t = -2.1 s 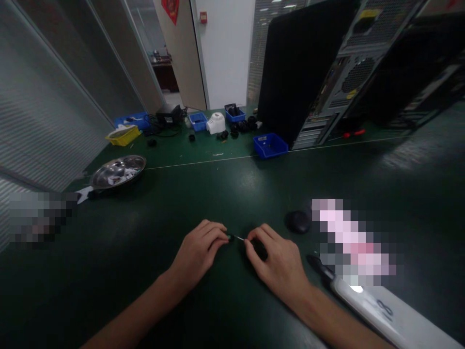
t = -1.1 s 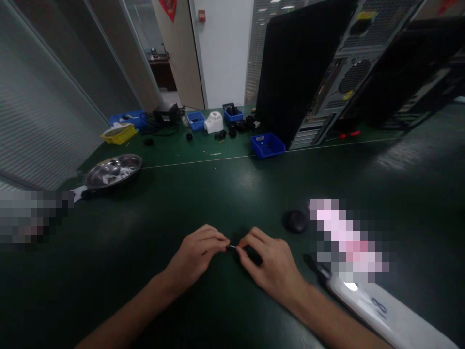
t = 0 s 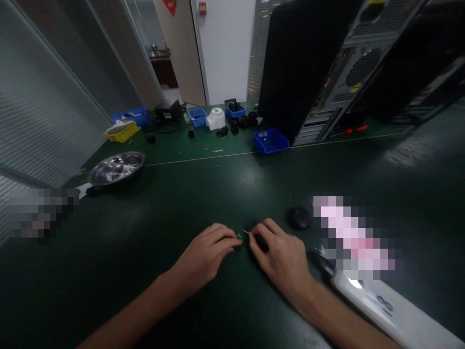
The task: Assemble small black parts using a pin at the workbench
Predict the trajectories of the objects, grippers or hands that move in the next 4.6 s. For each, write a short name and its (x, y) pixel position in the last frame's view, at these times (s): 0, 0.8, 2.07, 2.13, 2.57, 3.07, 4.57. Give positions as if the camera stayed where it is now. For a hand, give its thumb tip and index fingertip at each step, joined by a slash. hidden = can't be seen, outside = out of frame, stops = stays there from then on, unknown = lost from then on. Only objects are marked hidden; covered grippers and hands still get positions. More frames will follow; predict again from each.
small black plastic part: (237, 243) (148, 192) (144, 193) (145, 193) (148, 192) (147, 191) (232, 239)
left hand: (231, 249)/(245, 243) (146, 197)/(150, 190) (143, 196)/(143, 193) (143, 195)/(144, 191) (147, 195)/(146, 191) (144, 194)/(143, 189) (227, 240)/(237, 235)

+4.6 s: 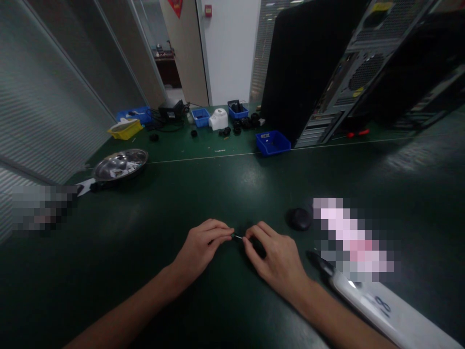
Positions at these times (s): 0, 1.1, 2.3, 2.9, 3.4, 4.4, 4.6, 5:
small black-handled pin tool: (254, 243) (257, 241) (259, 239) (261, 259) (264, 287) (247, 265) (250, 259) (254, 246)
small black plastic part: (232, 237) (240, 238) (244, 246) (183, 197) (152, 188) (151, 189) (152, 190) (230, 235)
left hand: (227, 238)/(238, 233) (233, 243)/(246, 229) (230, 259)/(244, 256) (181, 200)/(185, 193) (150, 192)/(151, 186) (150, 193)/(149, 189) (153, 193)/(149, 190) (226, 235)/(228, 237)
right hand: (248, 239)/(247, 242) (249, 236)/(248, 238) (252, 234)/(249, 232) unknown

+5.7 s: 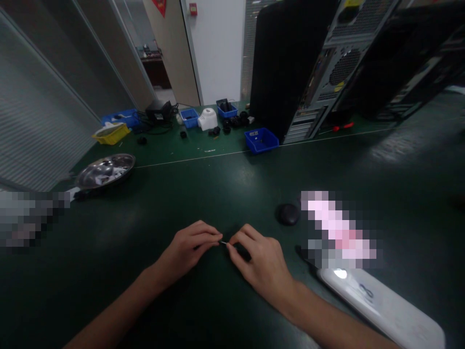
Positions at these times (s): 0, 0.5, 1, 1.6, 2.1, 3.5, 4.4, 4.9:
small black-handled pin tool: (239, 249) (245, 244) (245, 240) (243, 244) stops
small black plastic part: (220, 241) (225, 239) (222, 238) (210, 224) (201, 215) (141, 193) stops
left hand: (216, 245)/(226, 241) (218, 245)/(228, 233) (213, 242)/(226, 231) (220, 244)/(234, 238) (194, 220)/(205, 210) (137, 197)/(138, 193) (143, 198)/(138, 195) (142, 196)/(138, 193)
right hand: (231, 246)/(231, 249) (234, 238)/(234, 244) (241, 235)/(241, 238) (236, 239)/(237, 242) stops

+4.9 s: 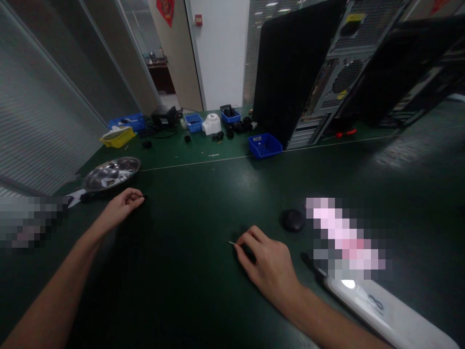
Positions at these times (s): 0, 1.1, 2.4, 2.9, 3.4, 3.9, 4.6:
small black plastic part: (144, 198) (145, 198) (226, 246) (225, 249) (229, 251) (234, 244) (235, 202)
left hand: (148, 199)/(143, 196) (144, 196)/(143, 195) (222, 250)/(232, 244) (219, 253)/(232, 249) (222, 255)/(235, 250) (226, 252)/(239, 237) (230, 202)/(239, 200)

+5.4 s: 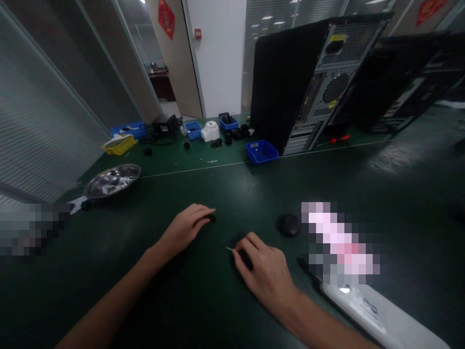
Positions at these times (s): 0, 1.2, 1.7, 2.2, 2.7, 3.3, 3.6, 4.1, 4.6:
small black-handled pin tool: (243, 257) (243, 255) (242, 255) (243, 256) (243, 258) (240, 263) (239, 263) (238, 266) (244, 256)
small black plastic part: (212, 217) (140, 209) (141, 210) (180, 222) (219, 255) (220, 260) (220, 261) (222, 266) hidden
left hand: (205, 219)/(215, 210) (140, 211)/(139, 206) (143, 210)/(141, 208) (177, 226)/(181, 222) (214, 260)/(223, 252) (214, 263)/(225, 257) (214, 264)/(225, 257) (216, 268)/(229, 264) (219, 267)/(235, 244)
right hand: (237, 250)/(237, 254) (236, 251)/(235, 254) (236, 252)/(235, 255) (235, 251)/(236, 254) (234, 253)/(236, 258) (231, 259)/(232, 262) (230, 260)/(230, 262) (229, 262)/(229, 264) (236, 250)/(238, 252)

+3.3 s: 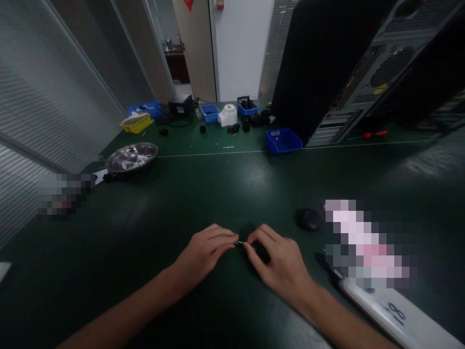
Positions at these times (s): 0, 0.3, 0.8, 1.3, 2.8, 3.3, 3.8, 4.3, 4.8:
small black-handled pin tool: (257, 249) (256, 249) (256, 252) (262, 243) stops
small black plastic part: (237, 243) (237, 244) (239, 250) hidden (150, 184) stops
left hand: (231, 246)/(242, 241) (231, 247)/(243, 242) (233, 251)/(246, 248) (236, 251)/(253, 230) (148, 187)/(148, 182) (147, 186)/(149, 182) (146, 186)/(149, 183) (146, 189)/(150, 183) (144, 188)/(144, 186)
right hand: (249, 244)/(249, 247) (248, 245)/(247, 247) (247, 247)/(245, 249) (254, 236)/(254, 239) stops

